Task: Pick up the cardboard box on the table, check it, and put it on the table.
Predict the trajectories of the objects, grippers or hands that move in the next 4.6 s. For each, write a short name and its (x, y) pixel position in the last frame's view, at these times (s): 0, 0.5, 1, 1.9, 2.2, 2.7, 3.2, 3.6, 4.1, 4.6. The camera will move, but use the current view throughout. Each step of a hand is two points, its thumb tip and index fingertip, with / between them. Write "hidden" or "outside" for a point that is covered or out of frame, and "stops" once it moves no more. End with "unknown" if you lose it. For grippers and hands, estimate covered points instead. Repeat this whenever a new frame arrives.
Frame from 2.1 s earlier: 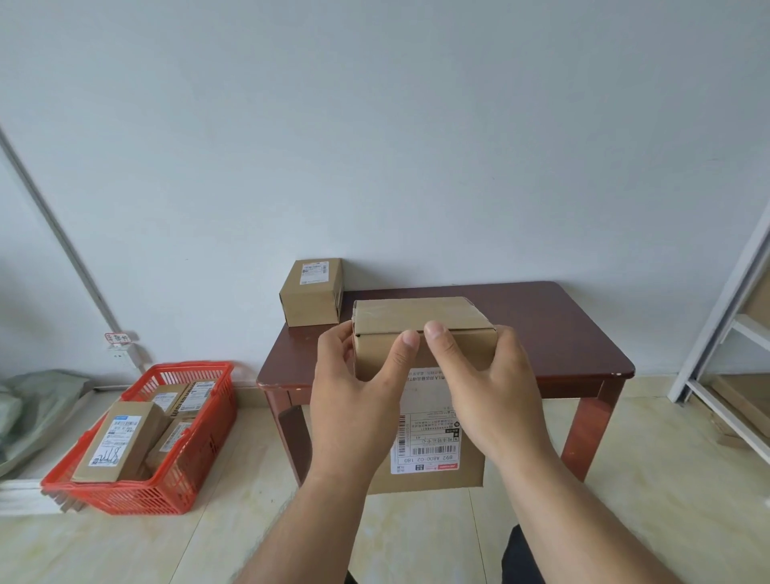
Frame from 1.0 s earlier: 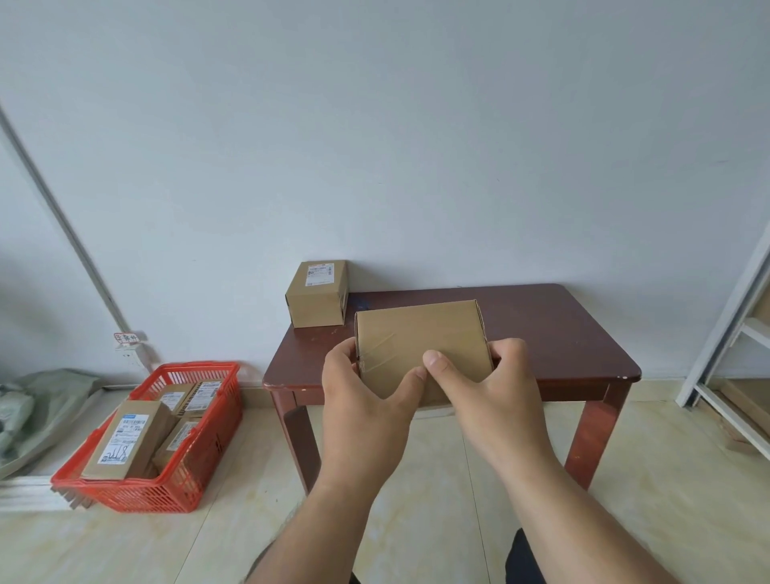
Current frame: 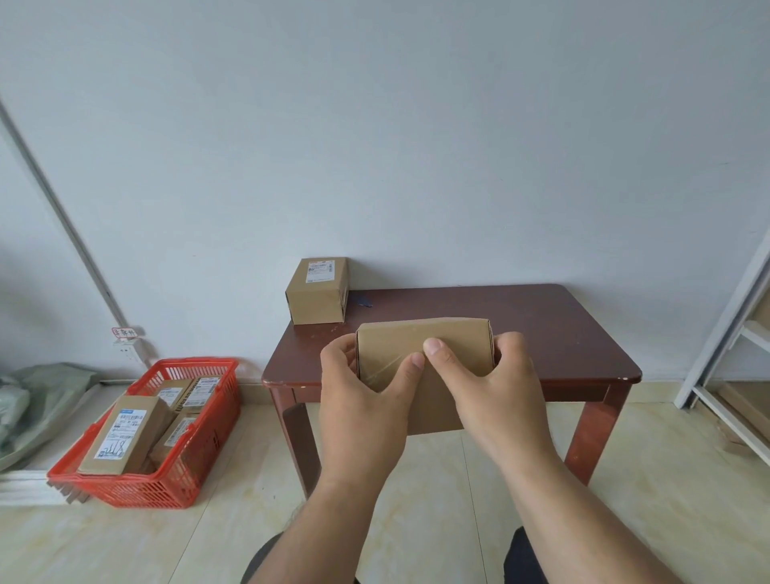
brown cardboard box with shipping label: (425, 376) (423, 373) (418, 350) (420, 352) (415, 359) (417, 369) (415, 385) (419, 392) (418, 401) (421, 409)
left hand: (419, 355)/(368, 336) (413, 357)/(373, 332) (414, 377)/(368, 343) (424, 381)/(369, 355) (415, 369)/(366, 346) (416, 368)/(365, 355) (407, 361)/(364, 355) (411, 358)/(361, 337) (411, 351)/(368, 332) (410, 337)/(360, 325)
right hand: (431, 338)/(473, 349) (443, 337)/(471, 365) (429, 365)/(470, 343) (434, 372)/(463, 347) (427, 378)/(456, 364) (430, 373)/(467, 373) (424, 369)/(448, 372) (431, 359)/(455, 374) (429, 355)/(446, 360) (429, 348)/(449, 360)

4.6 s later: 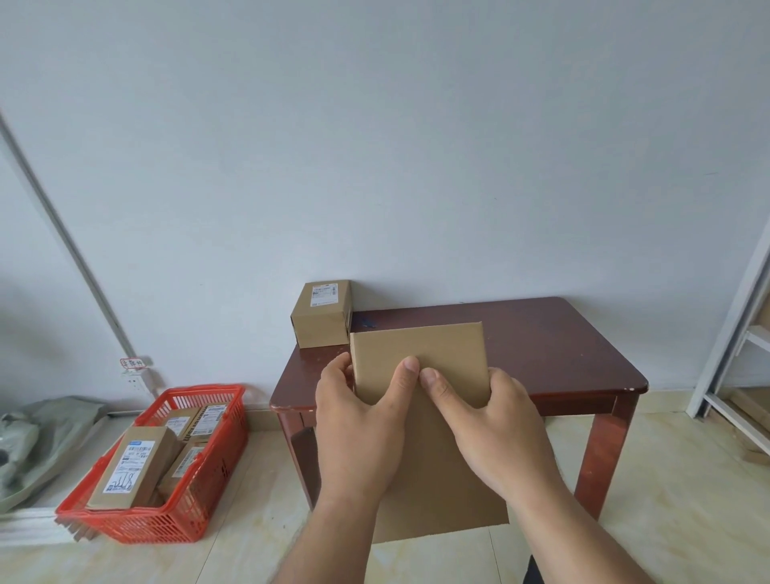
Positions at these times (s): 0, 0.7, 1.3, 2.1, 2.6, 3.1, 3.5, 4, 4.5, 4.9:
brown cardboard box with shipping label: (427, 427) (429, 424) (428, 386) (428, 405) (427, 400) (411, 371) (416, 375) (418, 358) (430, 362) (429, 363)
left hand: (414, 357)/(365, 347) (419, 370)/(380, 364) (429, 398)/(381, 367) (419, 372)/(376, 380) (413, 362)/(371, 373) (465, 440)/(439, 397) (426, 378)/(372, 327) (418, 406)/(381, 355) (436, 407)/(397, 373) (427, 389)/(393, 356)
right hand: (432, 367)/(453, 378) (442, 357)/(465, 375) (432, 380)/(474, 374) (431, 386)/(479, 394) (459, 361)/(477, 401) (459, 348)/(424, 387) (453, 374)/(427, 396) (436, 394)/(448, 342) (440, 388)/(462, 364) (431, 399)/(466, 347)

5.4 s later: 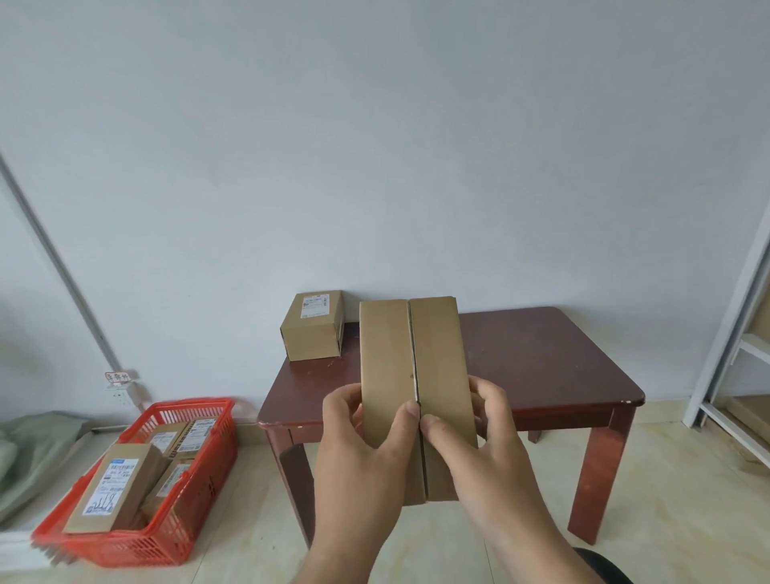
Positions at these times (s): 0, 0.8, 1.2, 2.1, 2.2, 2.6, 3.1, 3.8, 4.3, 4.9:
brown cardboard box with shipping label: (416, 399) (424, 410) (425, 420) (425, 449) (432, 452) (425, 450) (418, 440) (422, 408) (414, 407) (421, 422)
left hand: (416, 403)/(382, 387) (423, 408)/(387, 384) (422, 390)/(390, 359) (410, 370)/(391, 365) (417, 378)/(395, 370) (410, 376)/(389, 379) (414, 392)/(387, 388) (413, 406)/(382, 381) (408, 405)/(379, 371) (414, 404)/(382, 365)
right hand: (424, 416)/(447, 381) (433, 384)/(452, 379) (432, 382)/(447, 358) (432, 384)/(454, 366) (435, 378)/(452, 357) (438, 380)/(449, 373) (426, 391)/(445, 387) (428, 408)/(451, 374) (420, 410)/(448, 380) (430, 391)/(456, 385)

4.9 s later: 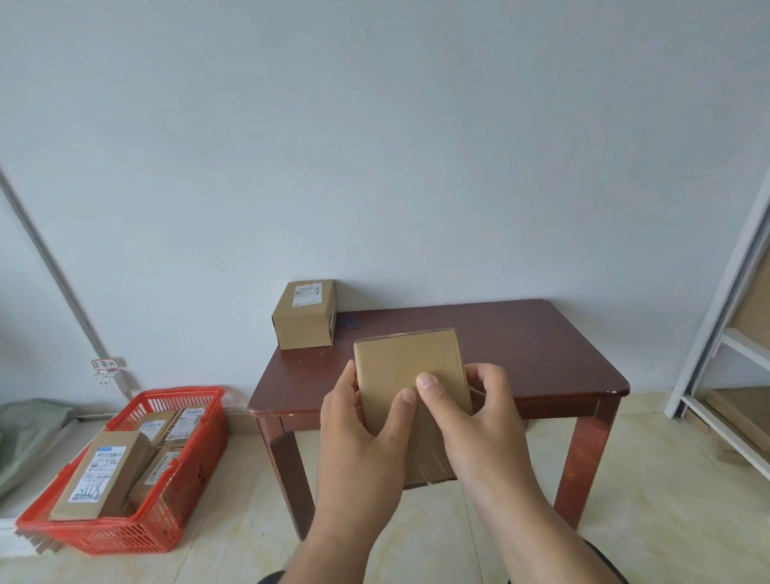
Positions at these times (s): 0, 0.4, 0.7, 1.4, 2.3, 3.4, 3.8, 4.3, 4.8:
brown cardboard box with shipping label: (414, 407) (410, 420) (412, 427) (408, 409) (405, 385) (405, 406) (401, 422) (413, 428) (420, 450)
left hand: (407, 388)/(376, 351) (409, 383)/(382, 352) (406, 391)/(376, 367) (393, 383)/(362, 361) (409, 417)/(377, 380) (401, 393)/(374, 365) (394, 383)/(365, 383) (401, 384)/(381, 359) (409, 389)/(385, 374)
right hand: (423, 376)/(449, 371) (422, 374)/(436, 353) (419, 378)/(436, 368) (410, 388)/(439, 364) (418, 399)/(440, 371) (417, 388)/(440, 377) (414, 393)/(434, 363) (422, 380)/(442, 371) (433, 370)/(443, 367)

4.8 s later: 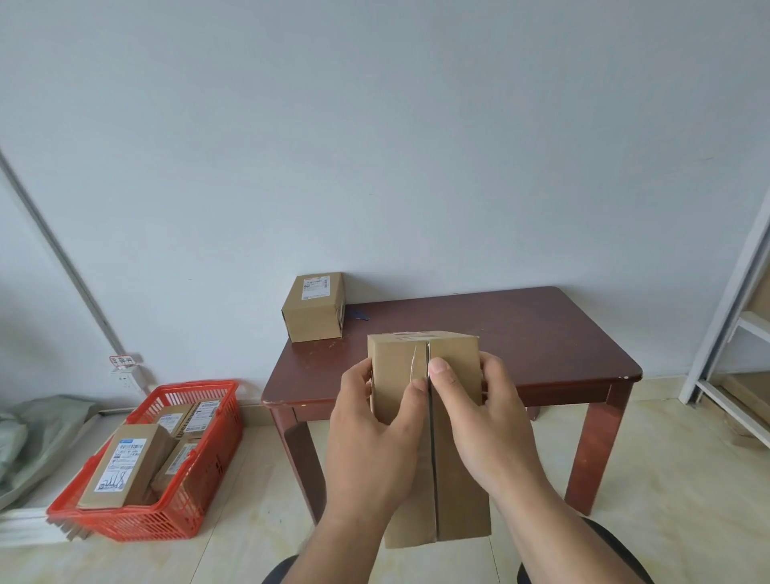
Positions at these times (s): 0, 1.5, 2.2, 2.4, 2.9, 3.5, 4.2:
brown cardboard box with shipping label: (430, 436) (422, 386) (424, 384) (423, 386) (424, 397) (420, 418) (421, 431)
left hand: (418, 376)/(394, 362) (423, 376)/(406, 358) (420, 375)/(413, 365) (419, 379)/(402, 355) (420, 384)/(388, 365) (410, 376)/(383, 359) (411, 381)/(377, 366)
right hand: (441, 357)/(451, 354) (430, 390)/(451, 354) (433, 381)/(457, 362) (432, 373)/(456, 357) (431, 368)/(459, 368) (426, 375)/(452, 369) (430, 367)/(453, 350)

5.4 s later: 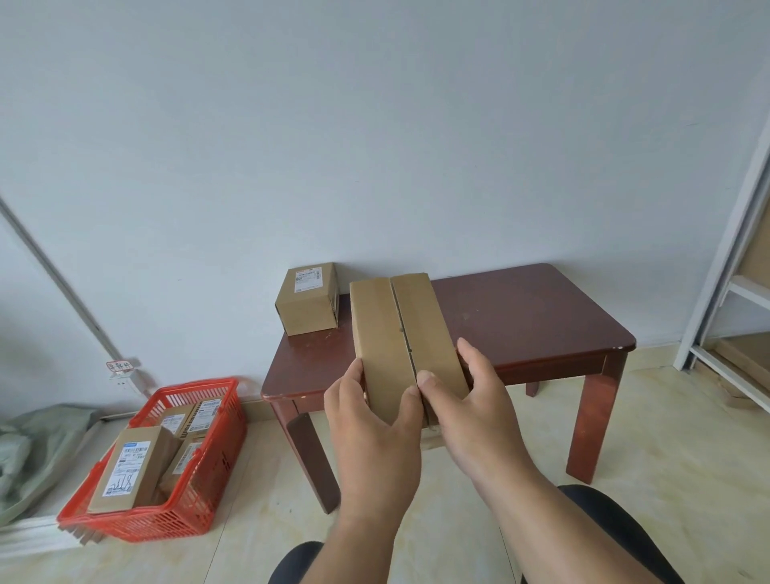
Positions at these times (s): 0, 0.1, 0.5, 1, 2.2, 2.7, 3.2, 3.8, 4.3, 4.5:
brown cardboard box with shipping label: (407, 358) (409, 363) (413, 360) (416, 376) (426, 422) (428, 429) (414, 376) (412, 354) (414, 365) (416, 372)
left hand: (415, 387)/(369, 356) (411, 386)/(373, 356) (414, 376)/(365, 347) (411, 371)/(383, 346) (413, 367)/(380, 348) (408, 358)/(375, 338) (401, 366)/(368, 336) (405, 367)/(375, 336) (402, 350)/(371, 347) (407, 358)/(373, 335)
right hand: (423, 367)/(456, 327) (421, 370)/(443, 333) (424, 372)/(450, 350) (425, 370)/(451, 330) (426, 353)/(448, 355) (424, 351)/(441, 342) (417, 374)/(445, 341) (423, 367)/(451, 337) (416, 365)/(447, 333) (421, 358)/(451, 338)

